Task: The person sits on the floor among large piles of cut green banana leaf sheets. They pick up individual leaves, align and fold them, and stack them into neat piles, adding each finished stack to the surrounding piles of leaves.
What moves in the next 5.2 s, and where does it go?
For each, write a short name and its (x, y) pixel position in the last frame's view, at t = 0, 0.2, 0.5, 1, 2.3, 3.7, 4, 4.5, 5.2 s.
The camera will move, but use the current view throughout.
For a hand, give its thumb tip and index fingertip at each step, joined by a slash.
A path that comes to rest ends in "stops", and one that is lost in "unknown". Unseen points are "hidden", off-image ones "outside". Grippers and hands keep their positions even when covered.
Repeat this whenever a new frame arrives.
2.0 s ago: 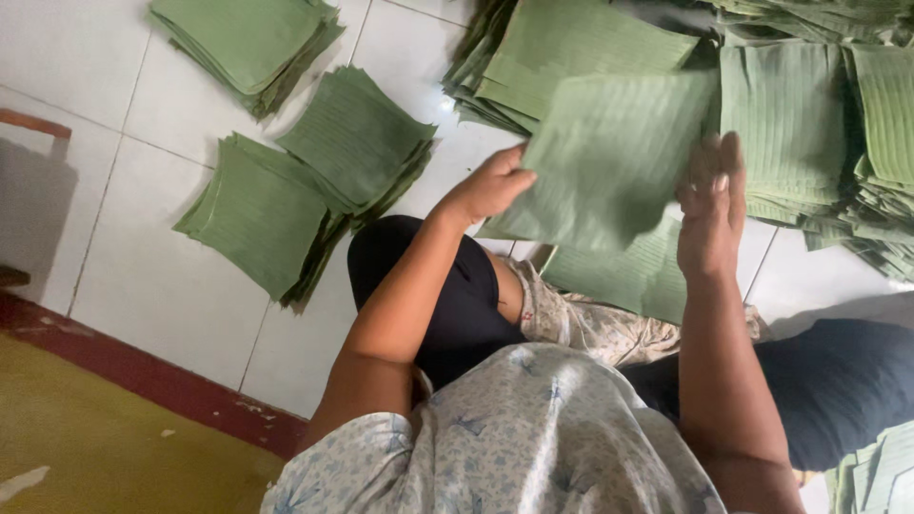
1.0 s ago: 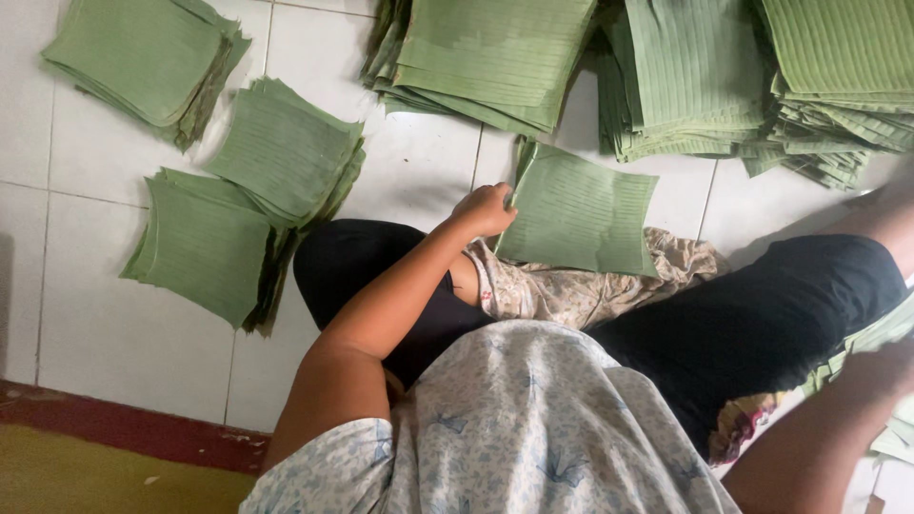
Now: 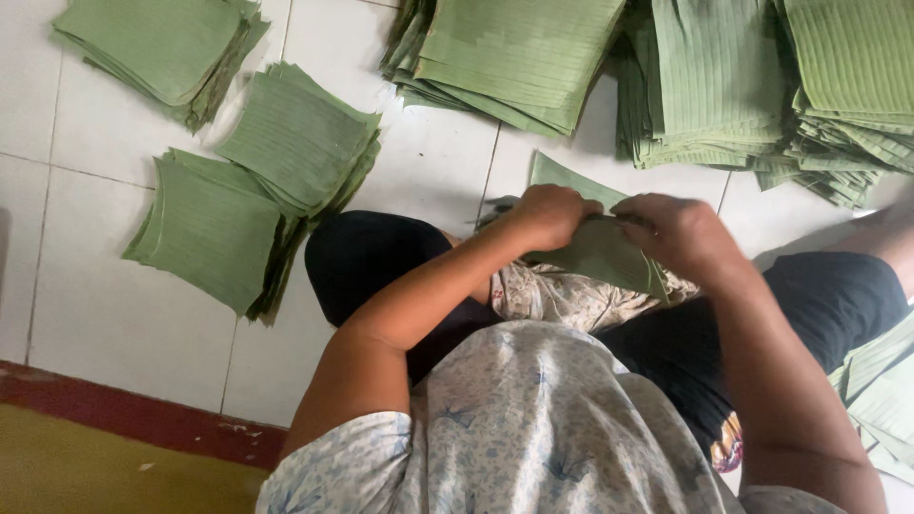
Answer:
small stack of banana leaves: (593, 236) (624, 206) (543, 152) (542, 134) (556, 132) (539, 122) (548, 131) (542, 145) (517, 187)
small stack of banana leaves: hidden hidden hidden hidden (626, 29) (424, 192) stops
left hand: (583, 218)/(594, 213) (563, 184)/(570, 168) (520, 167)/(517, 122) (513, 135)/(515, 111) (512, 126)/(514, 119) (515, 138)/(518, 129) (506, 142)/(509, 127) (500, 148)/(506, 131) (578, 190)/(575, 183)
right hand: (637, 225)/(631, 209) (696, 153)/(697, 126) (564, 178)/(572, 157) (585, 135)/(596, 95) (771, 29)/(768, 37) (593, 163)/(602, 141) (602, 174)/(598, 159) (663, 191)/(645, 207) (590, 214)/(598, 160)

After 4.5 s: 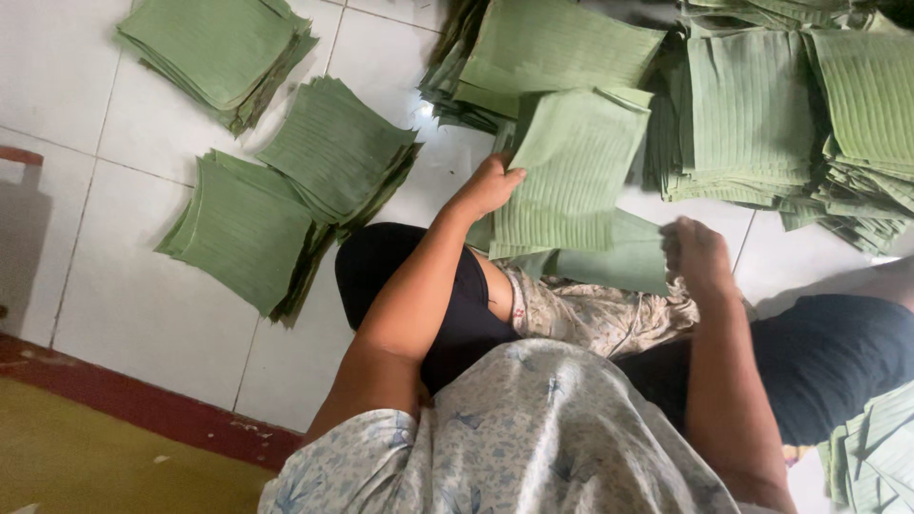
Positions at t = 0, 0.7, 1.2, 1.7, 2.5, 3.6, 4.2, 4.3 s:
small stack of banana leaves: (571, 171) (547, 209) (631, 142) (589, 156) (251, 225) (246, 231) stops
small stack of banana leaves: (493, 236) (493, 236) (493, 236) (493, 236) (493, 236) (526, 191) (584, 162) (568, 152)
left hand: (527, 170)/(534, 154) (603, 217)/(601, 210) (487, 107)/(469, 71) (521, 165)/(516, 143) (244, 255)/(230, 249) (510, 171)/(489, 148) (526, 155)/(531, 134) (521, 149)/(529, 132)
right hand: (686, 224)/(668, 238) (616, 242)/(628, 189) (688, 187)/(681, 165) (601, 198)/(597, 195) (607, 214)/(602, 211) (579, 181)/(591, 178) (583, 201)/(603, 157) (584, 198)/(618, 145)

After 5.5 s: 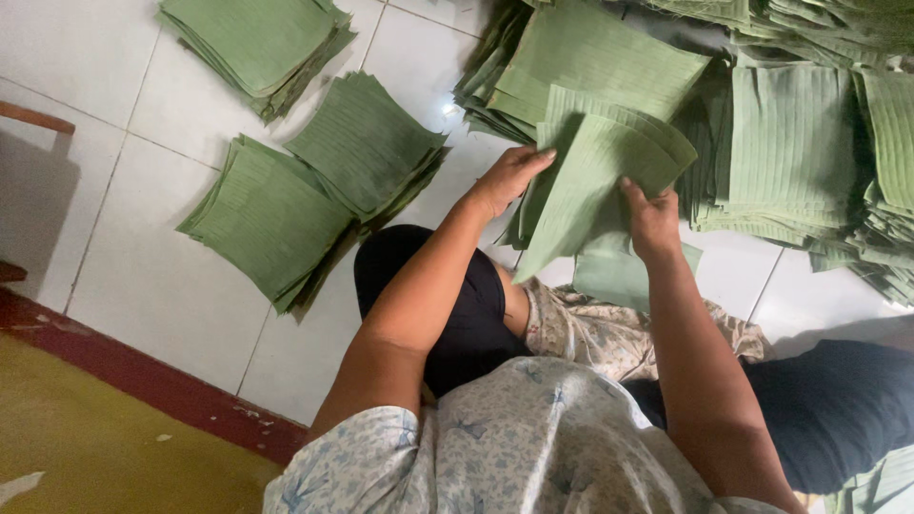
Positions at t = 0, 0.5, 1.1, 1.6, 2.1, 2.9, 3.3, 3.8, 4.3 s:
small stack of banana leaves: (600, 171) (553, 120) (617, 216) (632, 198) (601, 181) (592, 189) (632, 165) (611, 157) (359, 122)
left hand: (555, 157)/(565, 163) (511, 133)/(513, 120) (570, 205)/(573, 200) (579, 197)/(591, 178) (558, 173)/(567, 156) (571, 174)/(570, 155) (550, 168)/(567, 155) (544, 158)/(544, 138) (348, 144)/(342, 131)
right hand: (626, 180)/(628, 167) (612, 225)/(613, 215) (672, 211)/(635, 204) (663, 212)/(663, 191) (624, 195)/(625, 192) (612, 204)/(616, 198) (649, 191)/(651, 200) (623, 191)/(620, 183) (645, 239)/(644, 211)

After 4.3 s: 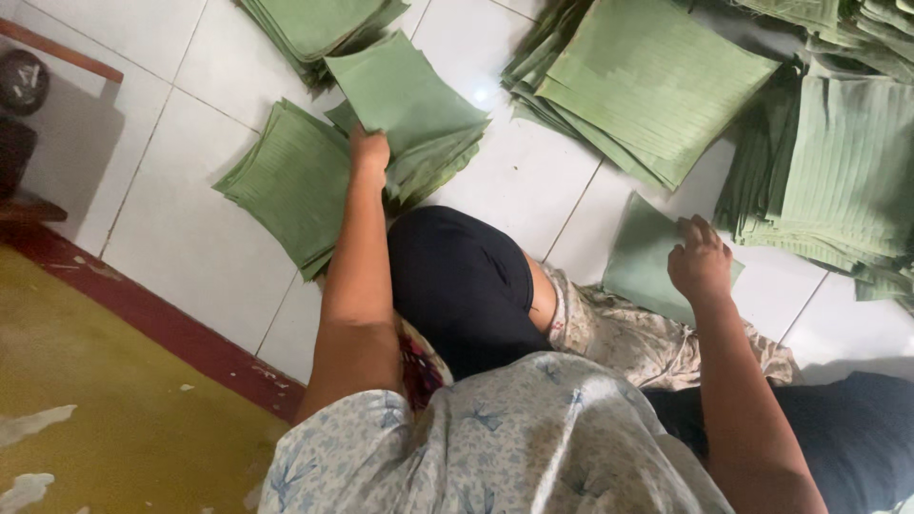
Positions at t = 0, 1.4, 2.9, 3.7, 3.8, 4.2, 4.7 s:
small stack of banana leaves: (404, 97) (403, 116) stops
pale banana leaf sheet: (657, 260) (632, 234) (629, 238) hidden hidden hidden hidden
left hand: (387, 119)/(382, 105) (615, 188)/(625, 116) (591, 206)/(628, 202) (574, 175)/(577, 148) (583, 181)/(583, 160) (570, 196)/(570, 172) (593, 201)/(594, 177)

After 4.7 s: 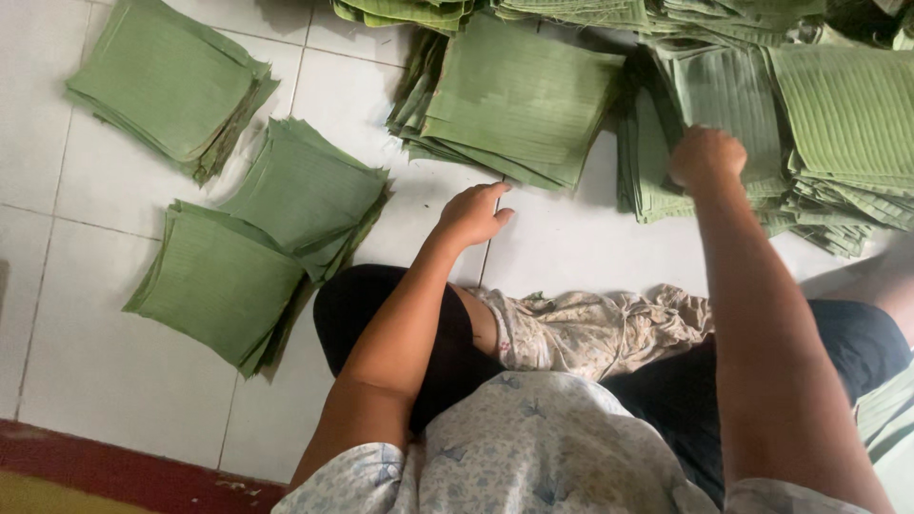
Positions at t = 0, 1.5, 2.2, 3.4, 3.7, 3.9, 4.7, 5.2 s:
thick stack of banana leaves: (721, 114) (553, 198) (502, 168) (464, 166) (478, 179) (474, 175) (460, 179) (460, 182)
banana leaf sheet: hidden hidden hidden hidden (352, 204) (602, 152) (436, 381) (436, 381)
left hand: (512, 214)/(507, 190) (507, 228)/(505, 180) (466, 185)/(456, 158) (451, 180)/(442, 143) (447, 179)/(440, 149) (444, 172)/(439, 157) (444, 177)/(438, 153) (453, 184)/(443, 146)
right hand: (683, 154)/(700, 144) (580, 230)/(586, 204) (527, 186)/(531, 168) (472, 114)/(466, 104) (529, 94)/(524, 89) (761, 107)/(754, 90) (498, 172)/(485, 144) (486, 155)/(487, 152)

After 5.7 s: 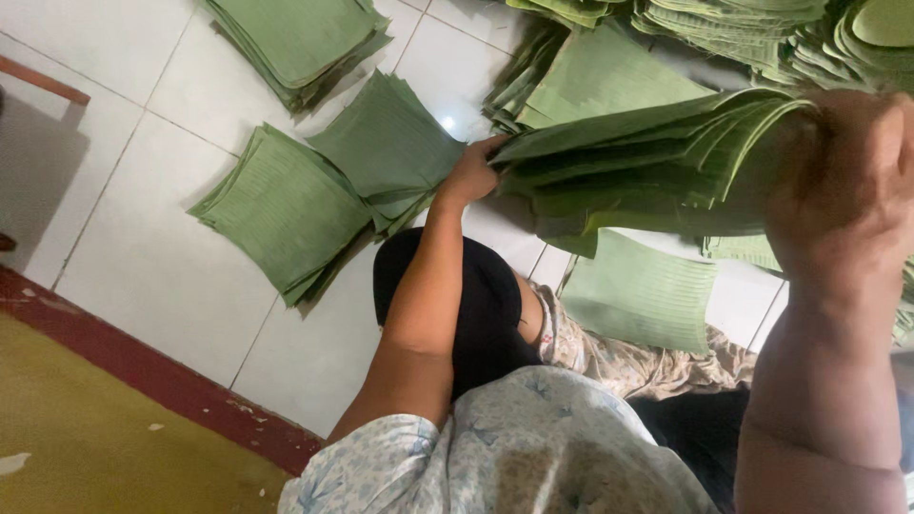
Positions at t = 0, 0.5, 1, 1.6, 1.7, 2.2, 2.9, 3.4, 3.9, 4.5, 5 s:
thick stack of banana leaves: (550, 214) (567, 161) (570, 168) (594, 170) (590, 182) (576, 175) (579, 181) (577, 168) (567, 175) (585, 186) (579, 172)
thin bunch of banana leaves: (664, 160) (690, 296) (641, 289) (641, 289) (641, 289) (641, 289) (641, 289) (641, 289) hidden hidden hidden
banana leaf sheet: hidden hidden hidden hidden hidden hidden (615, 118) (700, 277) (629, 283) stops
thin bunch of banana leaves: hidden hidden hidden hidden hidden hidden hidden hidden hidden (594, 128) (803, 214)
left hand: (514, 172)/(518, 139) (516, 152)/(510, 137) (517, 172)/(512, 142) (532, 167)/(532, 159) (533, 171)/(536, 151) (538, 171)/(537, 143) (540, 171)/(541, 148) (533, 161)/(531, 145) (531, 170)/(530, 150) (538, 177)/(535, 139) (534, 158)/(535, 147)
right hand: (785, 147)/(796, 138) (772, 294)/(772, 295) (610, 223)/(618, 208) (594, 198)/(695, 167) (601, 199)/(613, 175) (612, 197)/(634, 143) (683, 82)/(692, 82) (797, 289)/(794, 288) (607, 159)/(619, 126) (670, 127)/(659, 132) (895, 304)/(903, 301)

